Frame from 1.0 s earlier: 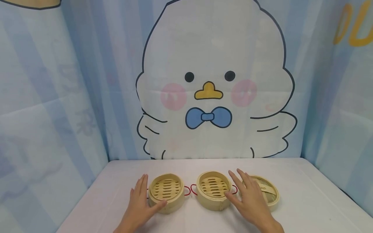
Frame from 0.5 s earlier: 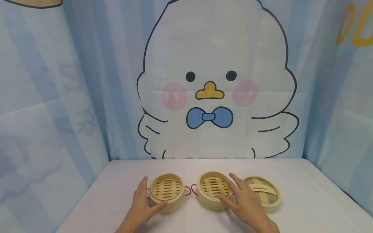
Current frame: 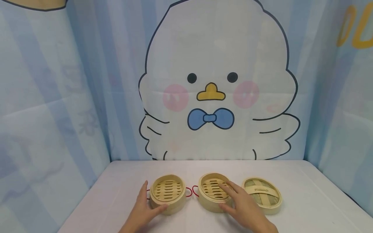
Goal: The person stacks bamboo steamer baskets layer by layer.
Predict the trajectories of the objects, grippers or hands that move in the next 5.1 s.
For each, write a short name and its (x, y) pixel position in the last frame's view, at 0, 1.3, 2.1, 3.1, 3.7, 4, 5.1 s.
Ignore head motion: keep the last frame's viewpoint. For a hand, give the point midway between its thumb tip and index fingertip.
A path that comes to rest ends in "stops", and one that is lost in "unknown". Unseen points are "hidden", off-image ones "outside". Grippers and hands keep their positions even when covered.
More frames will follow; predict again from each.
bamboo steamer basket with red handles: (215, 192) (215, 192) (216, 192) (208, 184) (194, 176) (184, 175) (169, 181)
right hand: (219, 193) (221, 199) (222, 201) (214, 192) (198, 186) (189, 185) (174, 189)

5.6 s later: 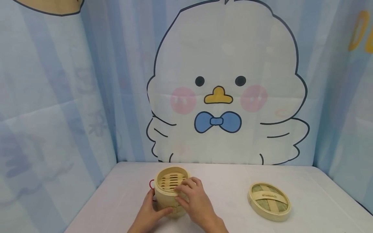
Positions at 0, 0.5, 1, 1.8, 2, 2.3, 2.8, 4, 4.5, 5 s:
woven bamboo steamer lid: (270, 200) (270, 200) (270, 200) (270, 200) (270, 200) (270, 200) (270, 200) (269, 199) (269, 200) (260, 191)
left hand: (166, 194) (167, 194) (167, 194) (161, 192) (159, 190) (160, 186) (165, 184) stops
right hand: (176, 193) (175, 193) (176, 191) (217, 176) (227, 176) (242, 176) (260, 183) (265, 195) (265, 195) (256, 186)

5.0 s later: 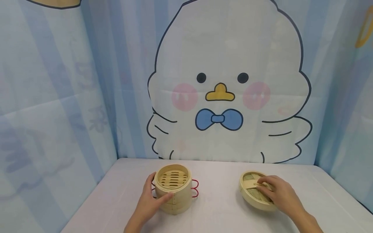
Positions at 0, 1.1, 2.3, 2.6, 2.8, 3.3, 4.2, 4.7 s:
woven bamboo steamer lid: (261, 190) (212, 168) (185, 168) (180, 168) (177, 169) (172, 171) (170, 175) (170, 175)
right hand: (256, 185) (214, 165) (187, 165) (182, 164) (180, 165) (174, 166) (171, 169) (171, 169)

